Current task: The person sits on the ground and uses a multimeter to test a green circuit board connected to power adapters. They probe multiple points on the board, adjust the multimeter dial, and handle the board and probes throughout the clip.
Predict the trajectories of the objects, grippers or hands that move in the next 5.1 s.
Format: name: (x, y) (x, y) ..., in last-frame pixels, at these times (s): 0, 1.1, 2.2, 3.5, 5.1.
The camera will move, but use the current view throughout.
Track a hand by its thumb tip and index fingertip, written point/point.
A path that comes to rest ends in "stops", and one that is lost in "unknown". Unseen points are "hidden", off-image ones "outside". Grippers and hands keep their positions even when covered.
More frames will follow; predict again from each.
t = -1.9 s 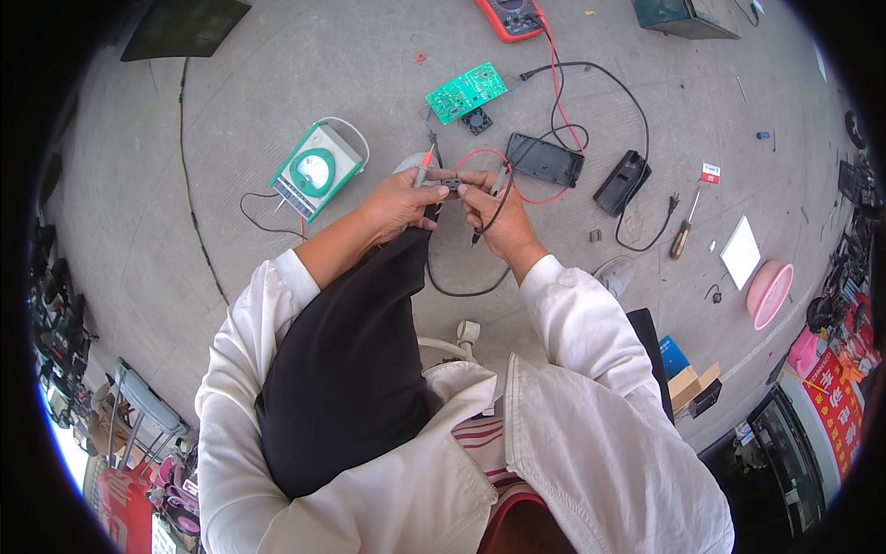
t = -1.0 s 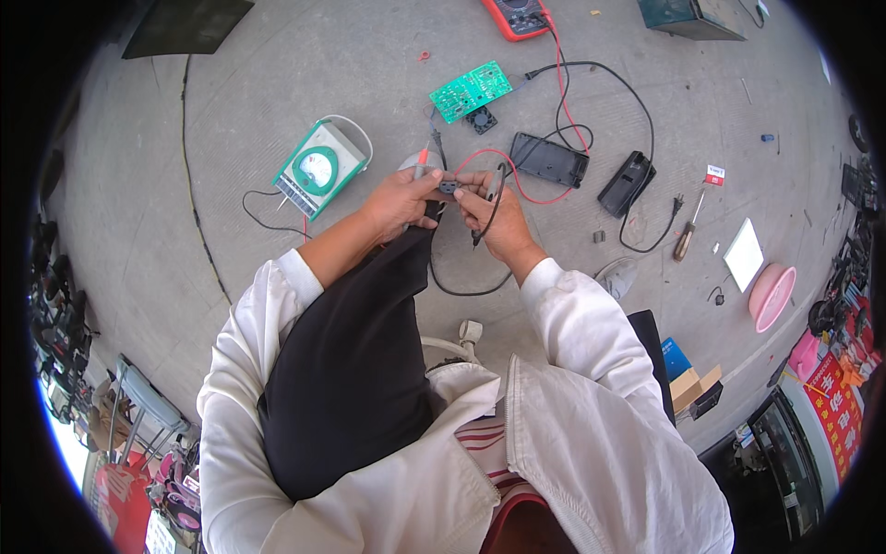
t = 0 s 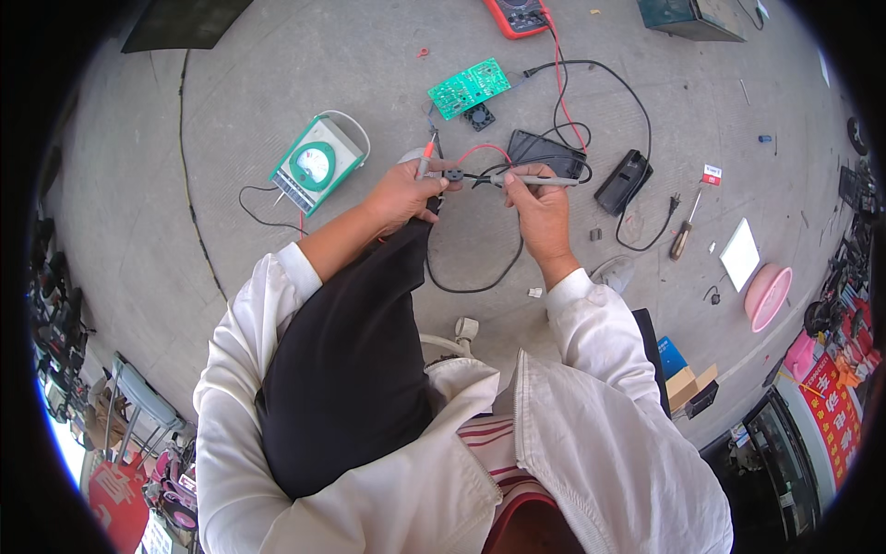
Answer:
red-tipped multimeter probe: (425, 159) (433, 166) (445, 166) (416, 99) (418, 111)
grey multimeter probe with black lead: (534, 180) (506, 191) (496, 205) (542, 194) (535, 194)
black charger output connector with cable: (451, 176) (457, 185) (465, 191) (499, 178) (493, 178)
left hand: (448, 179)/(453, 168) (450, 189)/(456, 178) (459, 194)/(467, 184) (431, 111)/(422, 109) (420, 114)/(419, 121)
right hand: (507, 177)/(511, 177) (479, 191)/(487, 185) (480, 203)/(471, 181) (516, 190)/(512, 177) (511, 191)/(506, 181)

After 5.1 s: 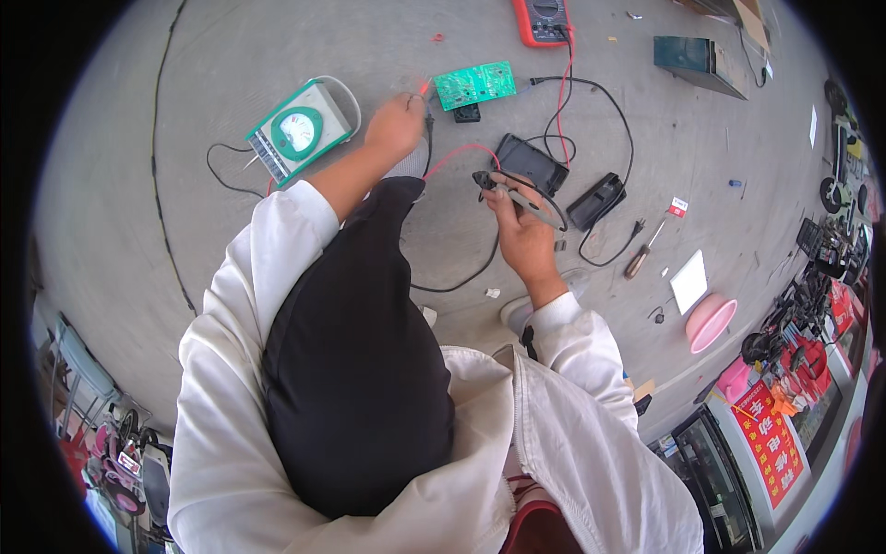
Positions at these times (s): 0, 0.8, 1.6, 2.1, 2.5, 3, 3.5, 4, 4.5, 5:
red-tipped multimeter probe: (417, 94) (423, 101) (424, 103) (424, 102) (424, 102) (426, 103) (435, 108) (481, 164) stops
left hand: (419, 98)/(413, 105) (420, 105)/(413, 107) (421, 106)/(414, 108) (421, 106)/(415, 109) (421, 106)/(415, 109) (422, 106)/(415, 109) (441, 120)/(433, 116) (479, 189)/(490, 165) stops

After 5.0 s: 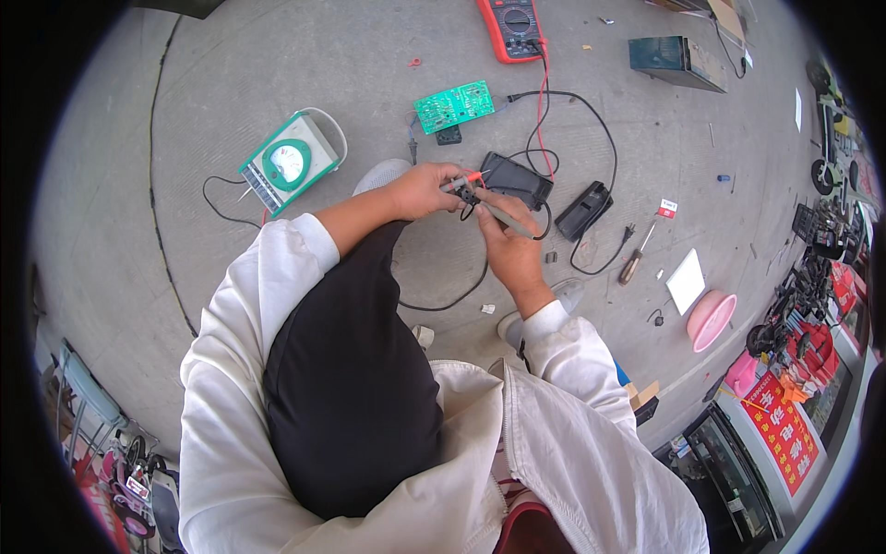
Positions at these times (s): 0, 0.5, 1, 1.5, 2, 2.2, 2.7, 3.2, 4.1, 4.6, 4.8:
red-tipped multimeter probe: (462, 181) (462, 181) (463, 182) (461, 180) (417, 137) (412, 133) stops
left hand: (462, 207)/(473, 185) (462, 206)/(471, 187) (461, 207)/(473, 185) (459, 207)/(465, 192) (422, 137)/(422, 151) (416, 134)/(411, 148) stops

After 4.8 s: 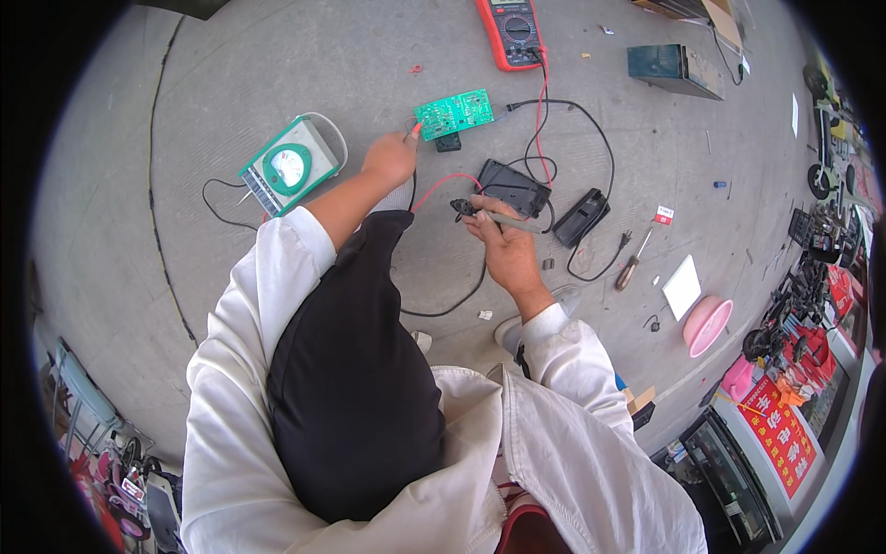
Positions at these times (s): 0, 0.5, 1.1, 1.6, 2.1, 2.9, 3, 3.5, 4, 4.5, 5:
red-tipped multimeter probe: (413, 133) (445, 161) (462, 188) (431, 211) (419, 202) (445, 116) stops
grey multimeter probe with black lead: (507, 222) (509, 221) (521, 243) (608, 301) (625, 284) (632, 258) (632, 260) (632, 251) (626, 250) stops
black charger output connector with cable: (461, 206) (461, 205) (469, 215) (428, 229) (475, 212) stops
left hand: (414, 134)/(410, 149) (457, 178)/(459, 177) (466, 206)/(469, 209) (436, 230)/(442, 227) (425, 219)/(418, 218) (452, 118)/(436, 114) stops
right hand: (482, 214)/(473, 202) (484, 212)/(475, 201) (495, 236)/(485, 222) (613, 310)/(607, 297) (626, 279)/(635, 273) (630, 267)/(635, 246) (630, 268)/(637, 248) (632, 259)/(637, 243) (627, 252)/(628, 244) (624, 250)/(622, 244) (622, 249)/(620, 244)

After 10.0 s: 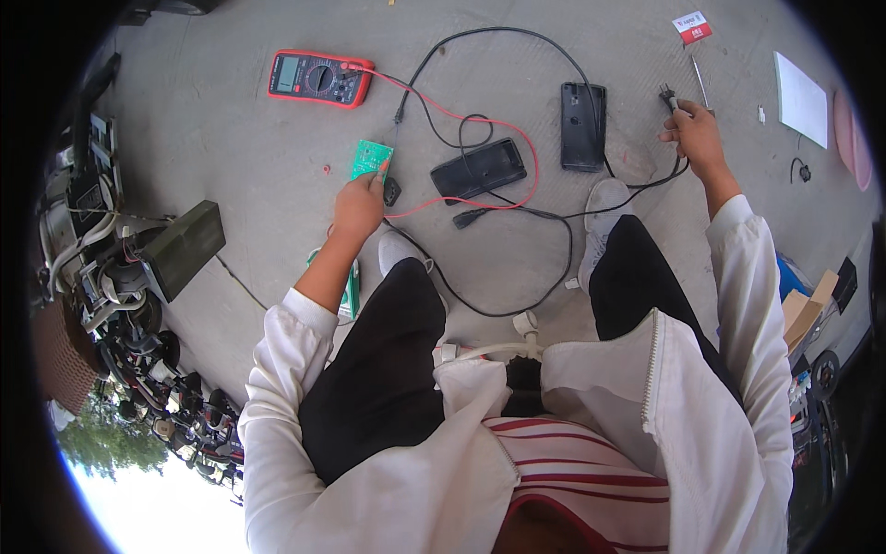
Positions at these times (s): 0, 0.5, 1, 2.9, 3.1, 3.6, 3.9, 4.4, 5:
red-tipped multimeter probe: (382, 172) (382, 172) (382, 171) (475, 431) (477, 427) (491, 422) (516, 367) (510, 334) (510, 334)
grey multimeter probe with black lead: (677, 109) (676, 109) (676, 110) (526, 382) (529, 381) (533, 380) (537, 375) (521, 340) (521, 340)
right hand: (678, 114)/(677, 104) (676, 113)/(675, 103) (676, 112)/(674, 103) (520, 441)/(528, 428) (525, 437)/(531, 425) (534, 438)/(536, 426) (540, 439)/(538, 426) (550, 467)/(545, 441) (551, 471)/(553, 441)

